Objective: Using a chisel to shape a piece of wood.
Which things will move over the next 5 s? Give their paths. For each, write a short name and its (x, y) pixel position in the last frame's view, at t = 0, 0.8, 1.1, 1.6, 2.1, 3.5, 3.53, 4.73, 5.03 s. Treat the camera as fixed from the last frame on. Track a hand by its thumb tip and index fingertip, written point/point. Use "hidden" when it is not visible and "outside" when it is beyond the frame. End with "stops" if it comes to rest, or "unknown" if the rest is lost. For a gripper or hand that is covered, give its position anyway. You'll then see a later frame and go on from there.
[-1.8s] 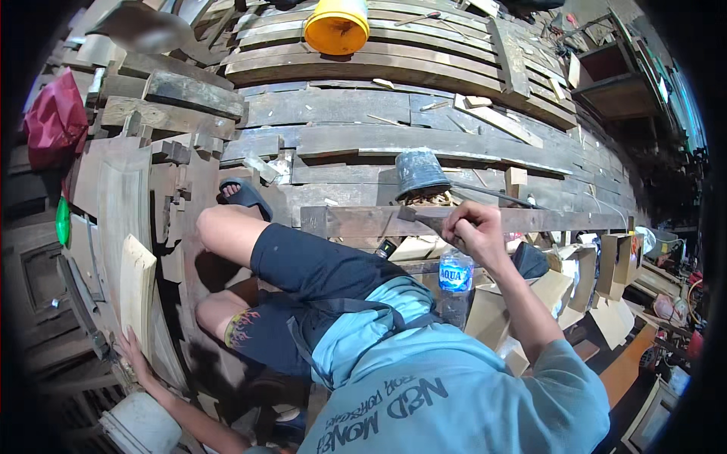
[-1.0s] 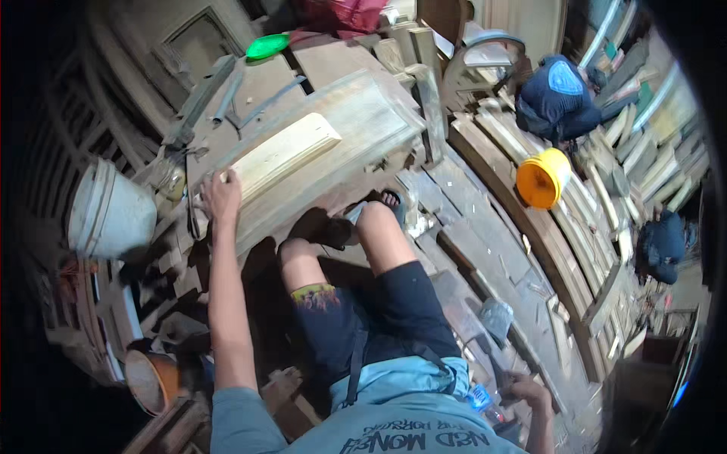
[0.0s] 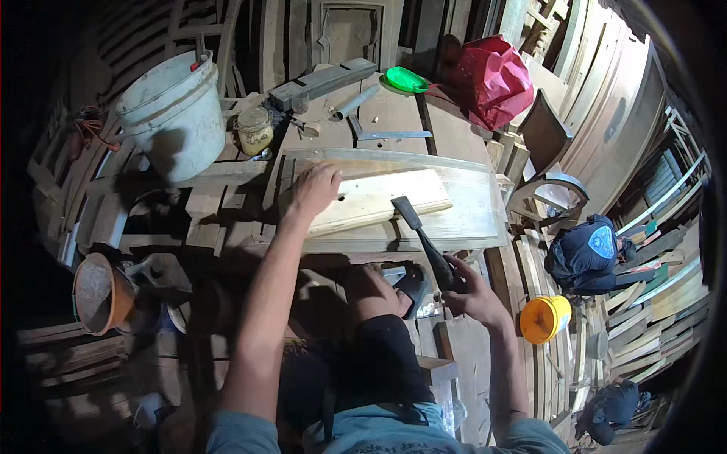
pale wooden board: (373, 199) (364, 205) (341, 217) (326, 223) (333, 226) stops
long dark chisel: (429, 247) (416, 253) (411, 259) (387, 258) stops
left hand: (340, 170)/(334, 171) (341, 223)/(319, 192) (333, 221)/(311, 204) (325, 137)/(313, 131) (331, 133)/(323, 132) (336, 130)/(330, 134) stops
right hand: (440, 297)/(443, 257) (421, 290)/(428, 264) (403, 295)/(420, 262) (404, 298)/(402, 267) (400, 309)/(401, 277) (400, 295)/(394, 273) (399, 290)/(394, 268) (396, 305)/(400, 269) (400, 296)/(400, 266)

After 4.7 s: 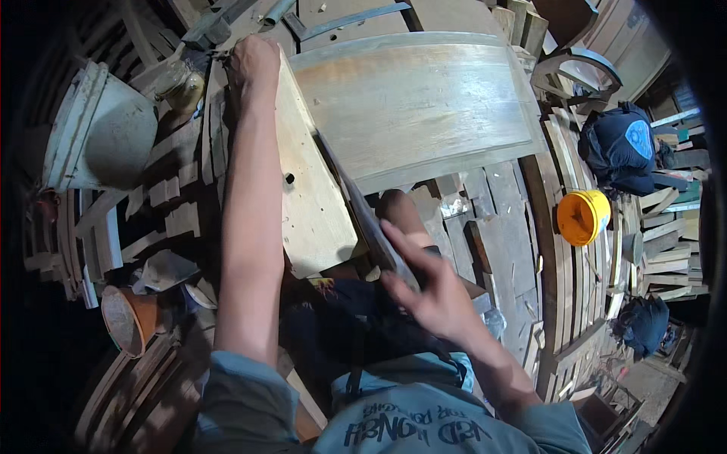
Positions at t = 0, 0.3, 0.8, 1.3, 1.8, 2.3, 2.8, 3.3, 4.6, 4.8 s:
pale wooden board: (304, 165) (305, 167) (303, 165) (300, 186) (295, 186) (292, 186) (291, 184) (309, 132) (309, 141) (289, 144)
long dark chisel: (366, 218) (367, 217) (339, 134) (329, 147) (327, 147) (328, 127) (398, 159) (511, 182) (429, 277) (460, 269)
left hand: (270, 39)/(260, 47) (270, 40)/(260, 49) (272, 44)/(261, 54) (278, 56)/(269, 66) (270, 57)/(264, 70) (276, 56)/(266, 68) (290, 79)/(254, 71) (373, 144)/(384, 88) (300, 54)/(275, 39) (305, 51)/(291, 31)
right hand: (388, 274)/(386, 222) (390, 265)/(386, 214) (361, 188)/(363, 153) (352, 192)/(354, 161) (346, 181)/(347, 139) (343, 169)/(340, 142) (419, 194)/(409, 155) (522, 232)/(524, 193) (448, 331)/(452, 290) (464, 327)/(471, 289)

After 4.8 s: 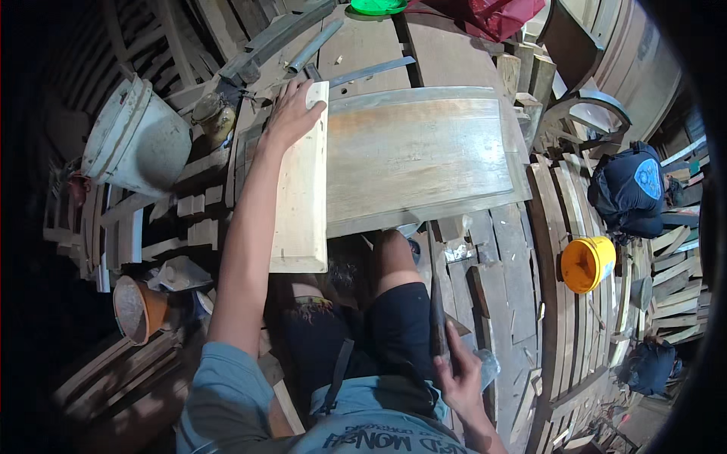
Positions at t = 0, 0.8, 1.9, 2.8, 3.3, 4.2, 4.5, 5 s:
pale wooden board: (302, 182) (307, 182) (315, 203) (315, 234) (315, 214) (302, 156) stops
long dark chisel: (437, 306) (337, 239) (338, 220) (334, 206) (350, 264) (341, 275) (336, 265) (338, 238)
left hand: (321, 101)/(310, 80) (304, 86)/(301, 84) (307, 104)/(306, 97) (303, 132)/(302, 122) (300, 109)/(297, 102) (286, 63)/(284, 58) (289, 63)/(287, 59) (292, 64)/(292, 56)
right hand: (435, 359)/(446, 325) (352, 291)/(360, 251) (353, 262)/(362, 229) (343, 240)/(355, 210) (367, 311)/(371, 272) (353, 328)/(356, 287) (343, 320)/(351, 277) (350, 295)/(354, 254)

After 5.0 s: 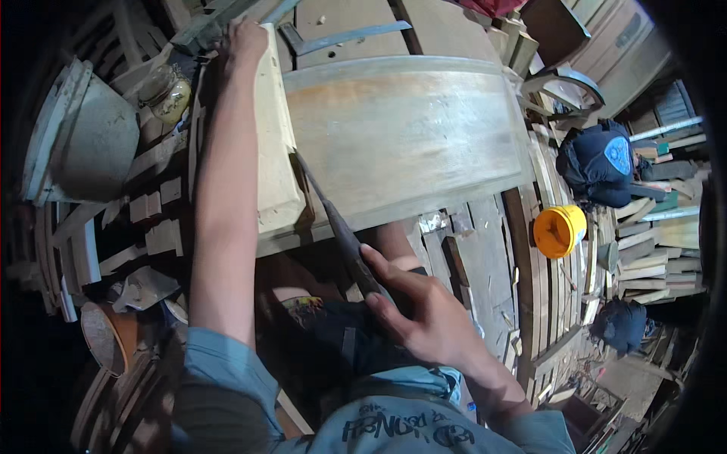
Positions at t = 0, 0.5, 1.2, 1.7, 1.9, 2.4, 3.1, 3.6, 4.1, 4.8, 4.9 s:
pale wooden board: (270, 131) (264, 137) (253, 141) (249, 148) (250, 151) (253, 147) (261, 149) (265, 162) (278, 180) (284, 197) (274, 205)
long dark chisel: (344, 236) (339, 267) (315, 245) (319, 266) (308, 247) (319, 263) (305, 224) (313, 256) (310, 200) (313, 160) (309, 207)
left hand: (254, 25)/(253, 16) (250, 33)/(249, 27) (238, 37)/(236, 30) (228, 43)/(224, 33) (229, 41)/(224, 34) (227, 44)/(223, 39) (238, 49)/(236, 42) (237, 57)/(238, 49) (250, 66)/(251, 61) (258, 82)/(260, 73) (248, 85)/(250, 75)
right hand: (372, 304)/(365, 252) (361, 329)/(360, 281) (340, 318)/(341, 265) (341, 322)/(339, 270) (334, 317)/(332, 264) (351, 332)/(346, 284) (328, 292)/(330, 241) (332, 309)/(333, 257) (333, 267)/(335, 224) (329, 217)/(329, 188) (332, 245)/(334, 203)

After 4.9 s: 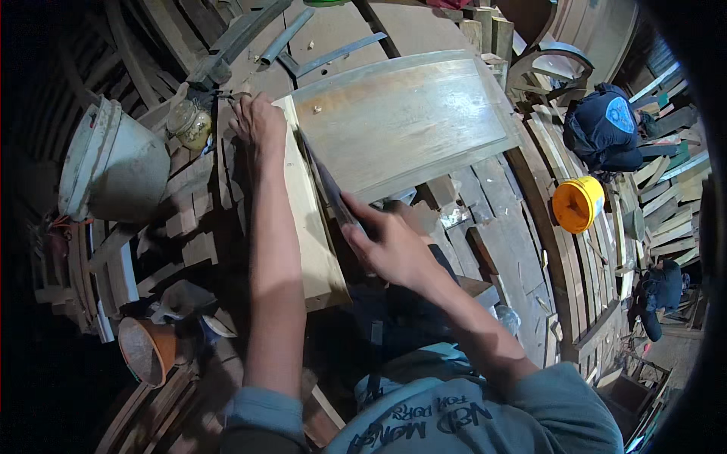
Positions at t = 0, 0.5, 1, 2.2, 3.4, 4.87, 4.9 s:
pale wooden board: (303, 204) (301, 207) (292, 173) (282, 140) (291, 175) stops
long dark chisel: (329, 187) (327, 155) (362, 242) (312, 160) (337, 203) (339, 206) (340, 213)
left hand: (271, 103)/(271, 96) (277, 108)/(276, 101) (255, 77)/(253, 72) (251, 56)/(245, 53) (264, 81)/(266, 76) (255, 83)/(257, 83) (257, 81)/(259, 82)
right hand: (351, 216)/(351, 185) (345, 191)/(344, 166) (395, 307)/(387, 260) (357, 251)/(354, 202) (360, 256)/(359, 211) (372, 269)/(366, 222) (373, 271)/(367, 224)

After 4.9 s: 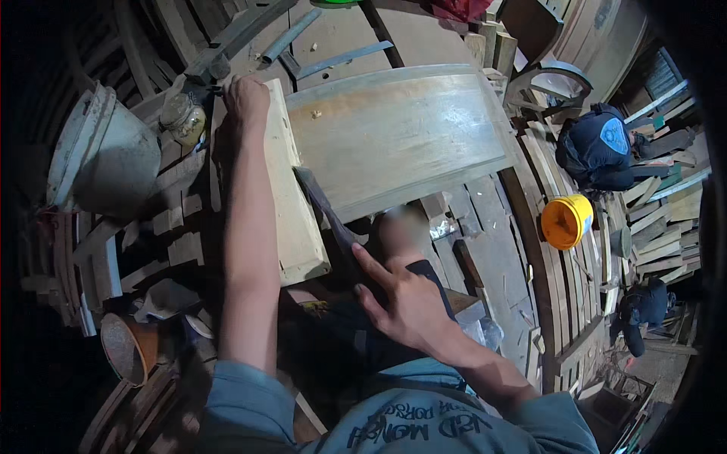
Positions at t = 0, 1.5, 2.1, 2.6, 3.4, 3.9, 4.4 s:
long dark chisel: (337, 229) (335, 215) (334, 215) (385, 171) (400, 152) stops
left hand: (255, 80)/(257, 81) (265, 72)/(264, 72) (261, 70)/(258, 73) (235, 74)/(235, 68) unknown
right hand: (364, 285)/(361, 237) (351, 278)/(353, 234) (341, 256)/(345, 213) (393, 231)/(398, 191) (317, 127)/(305, 106) (303, 125)/(304, 114) (310, 125)/(305, 111)

